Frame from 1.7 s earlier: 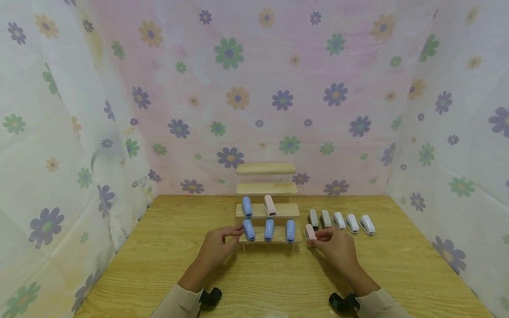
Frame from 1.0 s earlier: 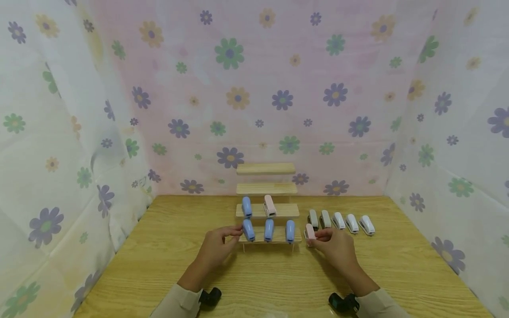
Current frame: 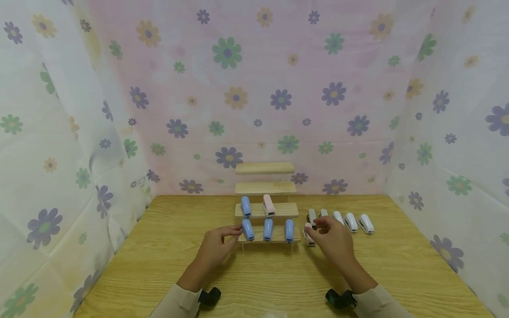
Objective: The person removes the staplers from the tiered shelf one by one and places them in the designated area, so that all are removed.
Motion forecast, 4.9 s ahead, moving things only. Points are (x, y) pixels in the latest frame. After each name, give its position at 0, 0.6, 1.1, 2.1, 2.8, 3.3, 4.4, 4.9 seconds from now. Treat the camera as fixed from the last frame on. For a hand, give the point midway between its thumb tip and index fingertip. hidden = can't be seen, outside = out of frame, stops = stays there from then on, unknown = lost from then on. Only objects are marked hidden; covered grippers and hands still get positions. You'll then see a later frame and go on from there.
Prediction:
pink mini stapler: (269, 206) (269, 206) (269, 206) (268, 204) (270, 204) (280, 204) (315, 218) (325, 225)
right hand: (315, 227) (314, 219) (303, 209) (272, 207) (274, 209) (284, 209) (320, 224) (330, 231)

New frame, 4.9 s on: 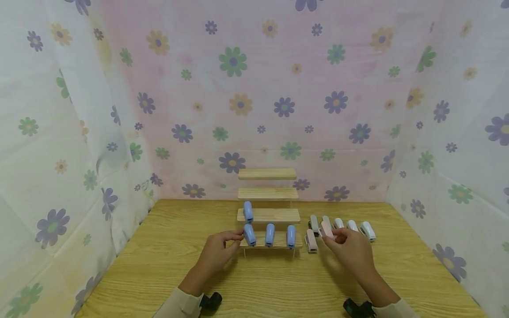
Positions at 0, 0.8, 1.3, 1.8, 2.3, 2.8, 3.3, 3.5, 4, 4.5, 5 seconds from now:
pink mini stapler: (327, 231) (327, 239) (326, 240) stops
right hand: (332, 237) (332, 245) (332, 246) (332, 248) (332, 245) (330, 233) (316, 219) (309, 215) (291, 212) (272, 210) (260, 210)

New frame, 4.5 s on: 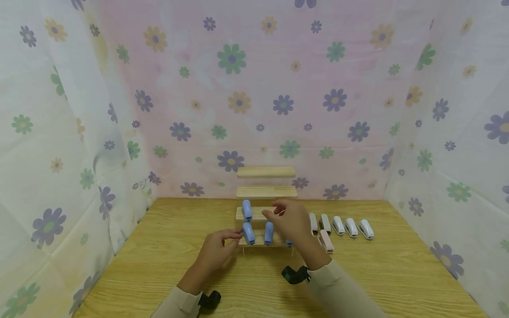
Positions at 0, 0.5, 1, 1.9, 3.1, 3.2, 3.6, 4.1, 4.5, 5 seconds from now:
blue mini stapler: (247, 209) (247, 209) (246, 209) (246, 209) (259, 210) (262, 210) (271, 212) (283, 214) (294, 217) (302, 221)
right hand: (271, 209) (259, 208) (253, 210) (252, 212) (263, 214) (265, 214) (275, 216) (288, 220) (300, 221) (308, 224)

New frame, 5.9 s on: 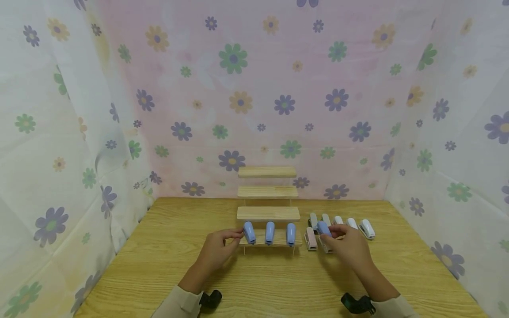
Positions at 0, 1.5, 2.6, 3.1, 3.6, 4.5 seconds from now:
blue mini stapler: (324, 230) (341, 238) stops
right hand: (329, 234) (347, 243) (347, 241) (344, 231) (332, 227) (305, 225)

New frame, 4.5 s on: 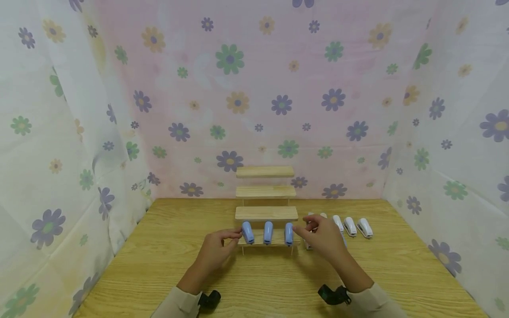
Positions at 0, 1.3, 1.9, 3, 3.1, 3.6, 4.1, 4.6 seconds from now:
blue mini stapler: (289, 233) (289, 232) (286, 233) (288, 230) (290, 229) (302, 227) (320, 224) (341, 222)
right hand: (303, 224) (291, 233) (292, 238) (295, 236) (297, 235) (309, 234) (327, 232) (349, 229)

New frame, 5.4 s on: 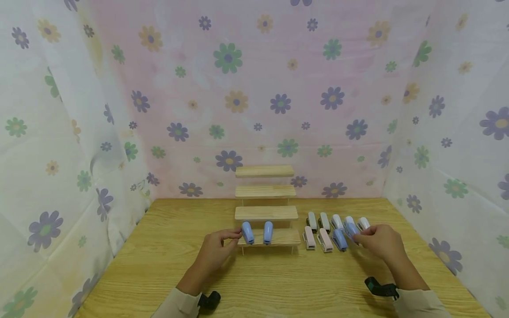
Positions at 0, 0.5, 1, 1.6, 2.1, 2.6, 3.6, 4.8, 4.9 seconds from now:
right hand: (362, 239) (362, 245) (361, 248) (361, 248) (360, 249) (360, 246) (327, 220) (289, 216) (287, 216)

